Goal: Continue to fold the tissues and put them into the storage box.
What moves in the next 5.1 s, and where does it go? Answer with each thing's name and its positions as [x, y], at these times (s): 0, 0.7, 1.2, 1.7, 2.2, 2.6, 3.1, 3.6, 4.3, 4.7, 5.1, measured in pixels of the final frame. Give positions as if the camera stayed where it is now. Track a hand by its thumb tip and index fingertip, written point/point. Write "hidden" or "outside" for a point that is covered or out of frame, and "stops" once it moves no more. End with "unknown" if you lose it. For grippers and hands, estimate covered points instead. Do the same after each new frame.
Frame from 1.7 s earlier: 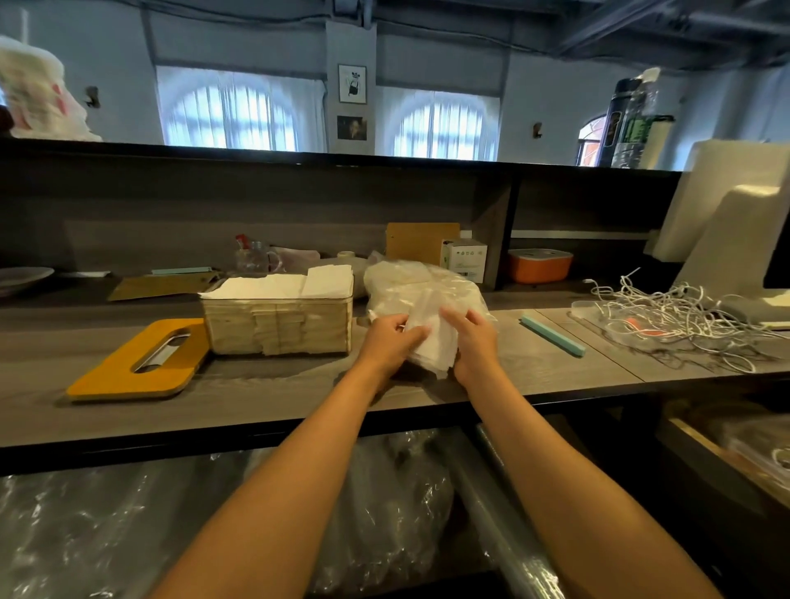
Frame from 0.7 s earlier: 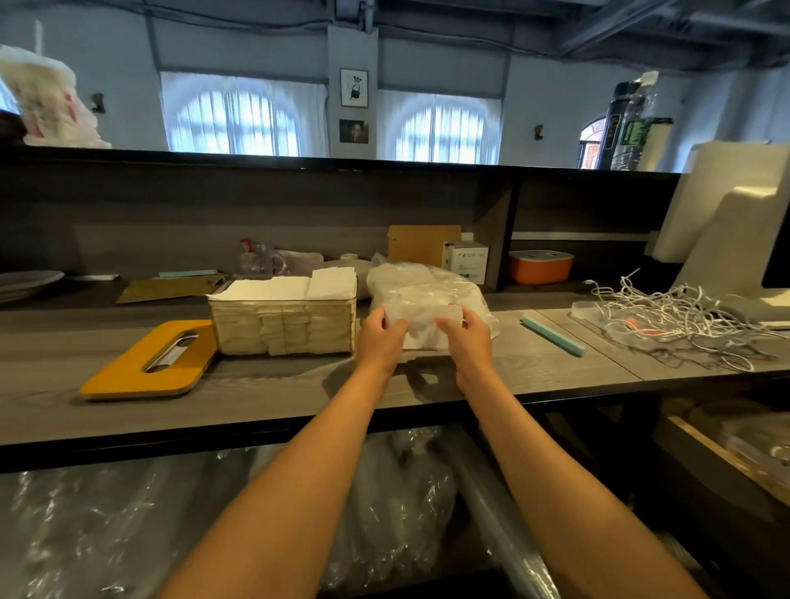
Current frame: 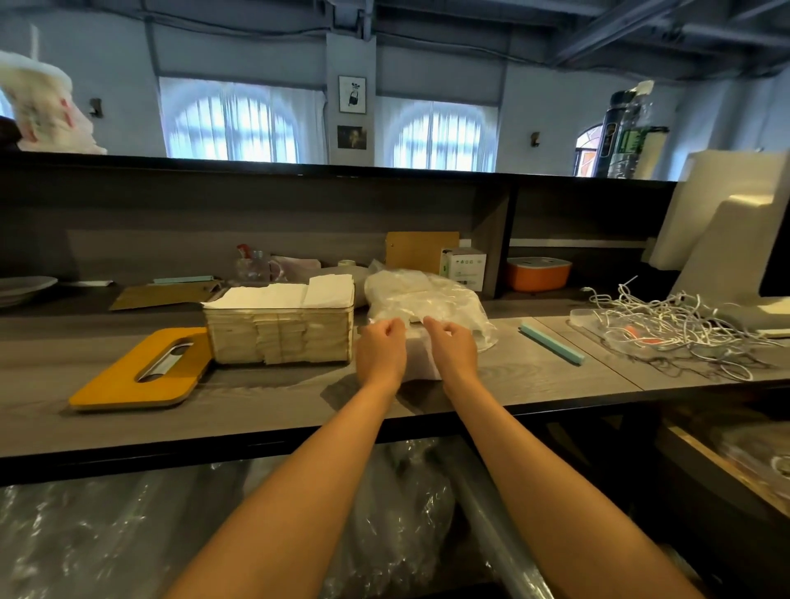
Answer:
small stack of folded white tissues: [418, 352] [325, 306] [239, 265] [251, 258] [237, 292] [237, 294] [237, 299] [252, 300] [232, 288] hidden hidden
left hand: [395, 317]/[406, 337] [294, 251]/[307, 288] [238, 260]/[236, 252] [177, 252]/[198, 274] [184, 253]/[206, 279] [183, 249]/[214, 276] [184, 233]/[222, 257] [225, 253]/[240, 294] [318, 231]/[346, 244] [437, 300]/[443, 314] [433, 289]/[434, 291]
right hand: [426, 315]/[423, 332] [353, 303]/[338, 281] [254, 246]/[262, 256] [265, 260]/[272, 262] [244, 266]/[254, 269] [226, 247]/[232, 259] [235, 260]/[236, 287] [250, 251]/[252, 291] [393, 221]/[363, 243] [465, 291]/[445, 326] [453, 286]/[444, 298]

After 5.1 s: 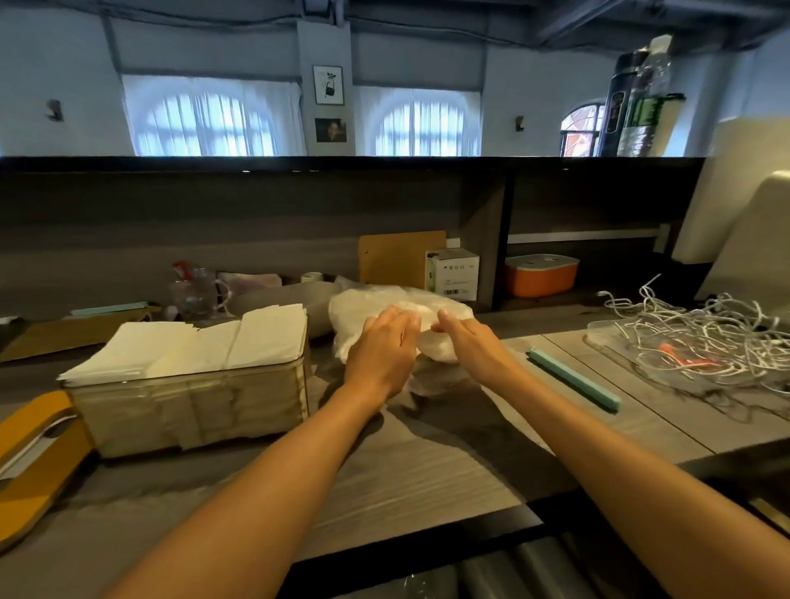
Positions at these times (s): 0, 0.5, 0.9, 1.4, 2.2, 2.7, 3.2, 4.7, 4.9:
bunch of loose white tissues: hidden hidden [403, 328] [417, 283] [403, 337] [412, 343] [395, 329] [401, 335] [366, 321]
clear plastic bag of tissues: [401, 316] [397, 317] [393, 317] [398, 332] [400, 339] [400, 339] [400, 339] [400, 339] [413, 338]
left hand: [413, 316]/[416, 315] [387, 304]/[391, 304] [370, 301]/[383, 306] [356, 301]/[395, 321] [394, 325]/[419, 329] [416, 319]/[414, 322] [392, 320]/[385, 319] [399, 322]/[404, 318] [357, 303]/[368, 314]
right hand: [440, 310]/[429, 323] [402, 315]/[411, 319] [395, 327]/[395, 343] [434, 283]/[441, 300] [479, 255]/[444, 257] [417, 298]/[399, 295] [407, 313]/[409, 303] [426, 301]/[420, 290] [422, 311]/[411, 349]

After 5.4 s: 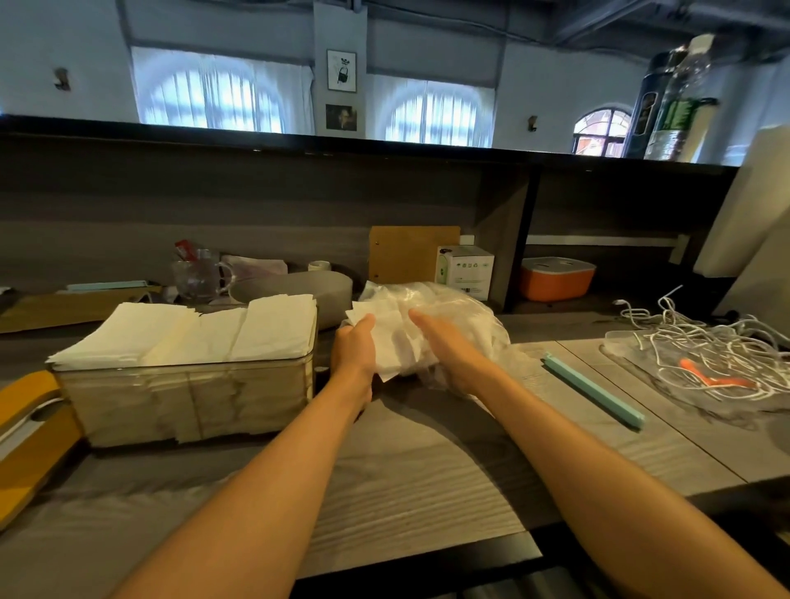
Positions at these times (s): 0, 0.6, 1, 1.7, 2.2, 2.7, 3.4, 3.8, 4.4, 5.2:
bunch of loose white tissues: [393, 337] [402, 335] [380, 327] [419, 338] [399, 322] [380, 326] [405, 333] [393, 342] [423, 344] [415, 333]
clear plastic bag of tissues: [438, 329] [450, 323] [433, 346] stops
left hand: [368, 314]/[368, 315] [384, 314]/[388, 313] [362, 310]/[362, 315] [401, 292]/[428, 307] [415, 325]/[397, 310] [372, 311]/[372, 317] [400, 307]/[407, 306] [375, 309]/[397, 320] [430, 333]/[432, 327] [399, 295]/[419, 307]
right hand: [431, 351]/[430, 343] [419, 313]/[428, 323] [460, 266]/[455, 278] [435, 281]/[432, 270] [427, 296]/[431, 284] [436, 294]/[436, 292] [433, 290]/[436, 287] [449, 275]/[452, 280] [430, 308]/[434, 309] [442, 297]/[442, 282]

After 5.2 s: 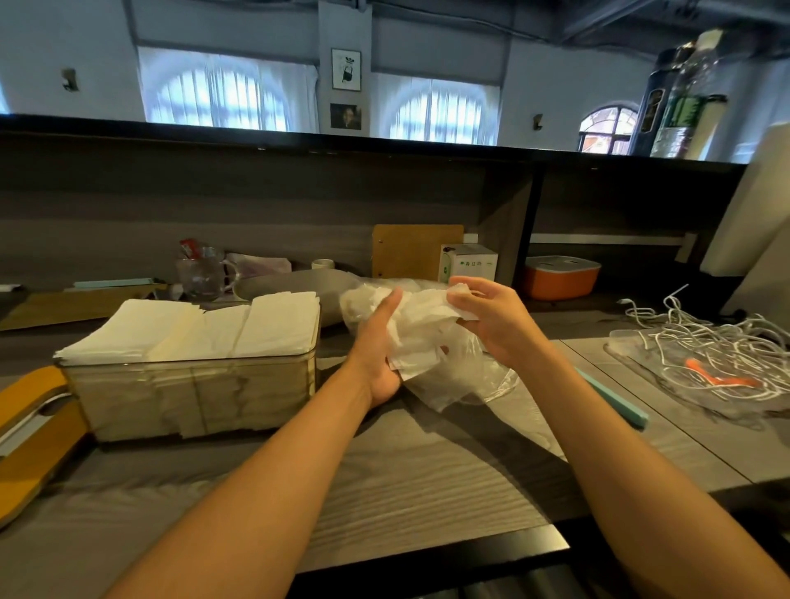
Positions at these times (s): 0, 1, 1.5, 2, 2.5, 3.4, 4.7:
bunch of loose white tissues: [417, 331] [393, 332] [402, 323] [389, 321] [408, 342] [424, 334] [461, 371]
left hand: [402, 292]/[422, 305] [391, 315]/[391, 323] [415, 306]/[397, 314] [388, 311]/[386, 315] [382, 297]/[411, 308] [428, 325]/[438, 314] [456, 403]/[482, 359]
right hand: [444, 295]/[445, 280] [458, 270]/[451, 270] [426, 298]/[419, 297] [417, 325]/[417, 314] [442, 287]/[444, 262] [428, 302]/[431, 307] [503, 269]/[510, 262]

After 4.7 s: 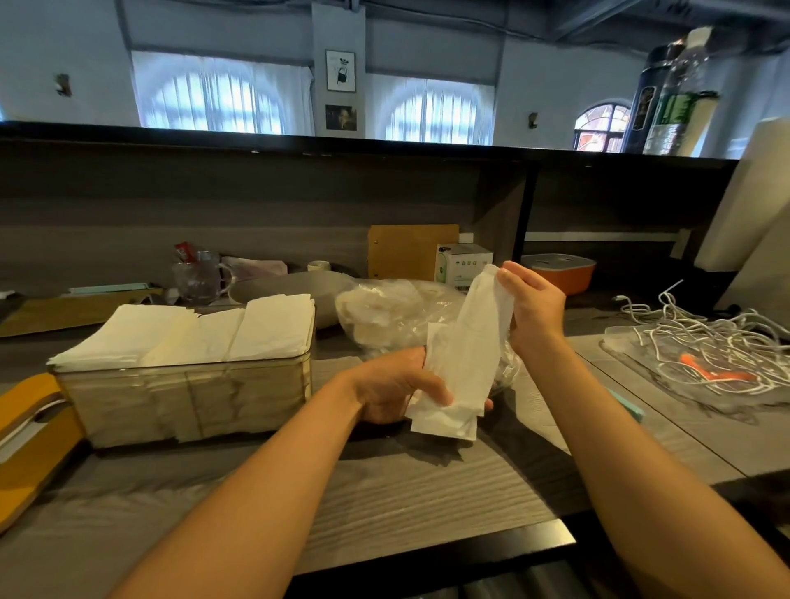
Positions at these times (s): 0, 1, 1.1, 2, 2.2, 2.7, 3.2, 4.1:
bunch of loose white tissues: [457, 371] [414, 343] [414, 341] [390, 318] [391, 324] [428, 349] [418, 347] [405, 328]
left hand: [452, 402]/[477, 358] [393, 300]/[426, 314] [404, 315]/[423, 317] [386, 309]/[374, 311] [385, 313]/[390, 312] [423, 308]/[434, 317] [418, 334]/[417, 328] [408, 315]/[384, 311]
right hand: [498, 268]/[504, 261] [416, 297]/[400, 297] [435, 281]/[415, 279] [456, 275]/[456, 272] [447, 274]/[442, 274] [469, 276]/[466, 276] [502, 259]/[503, 254] [428, 290]/[421, 295]

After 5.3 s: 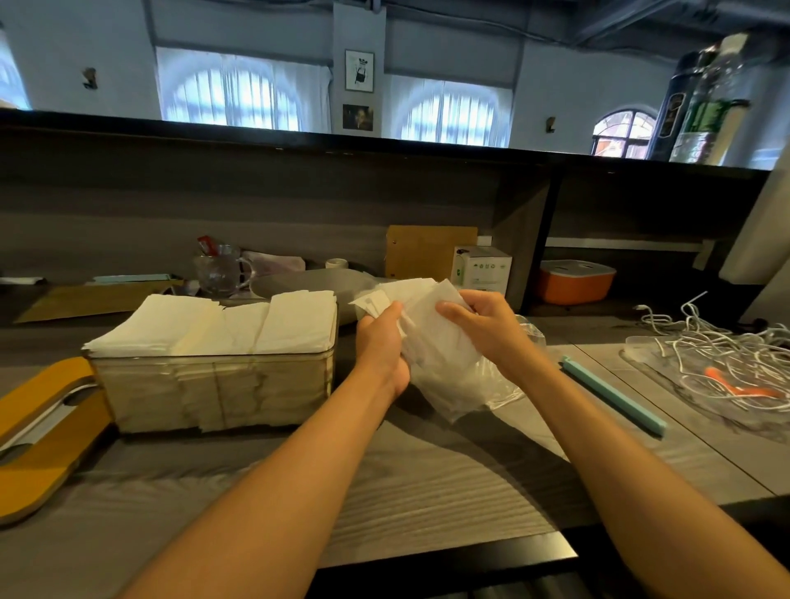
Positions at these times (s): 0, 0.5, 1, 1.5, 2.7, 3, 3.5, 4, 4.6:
bunch of loose white tissues: [410, 319] [415, 319] [406, 325] [428, 332] [464, 352] [445, 343] [457, 355] [448, 363] [419, 398]
left hand: [398, 303]/[396, 299] [403, 301]/[403, 301] [392, 300]/[412, 308] [413, 307]/[426, 312] [467, 376]/[472, 351] [436, 332]/[450, 329] [469, 367]/[475, 351] [434, 345]/[428, 335] [380, 355]/[383, 365]
right hand: [436, 299]/[431, 303] [440, 298]/[441, 293] [462, 271]/[455, 281] [453, 291]/[449, 291] [492, 272]/[487, 277] [511, 258]/[497, 265] [445, 308]/[438, 301] [473, 351]/[475, 329] [433, 352]/[439, 355]

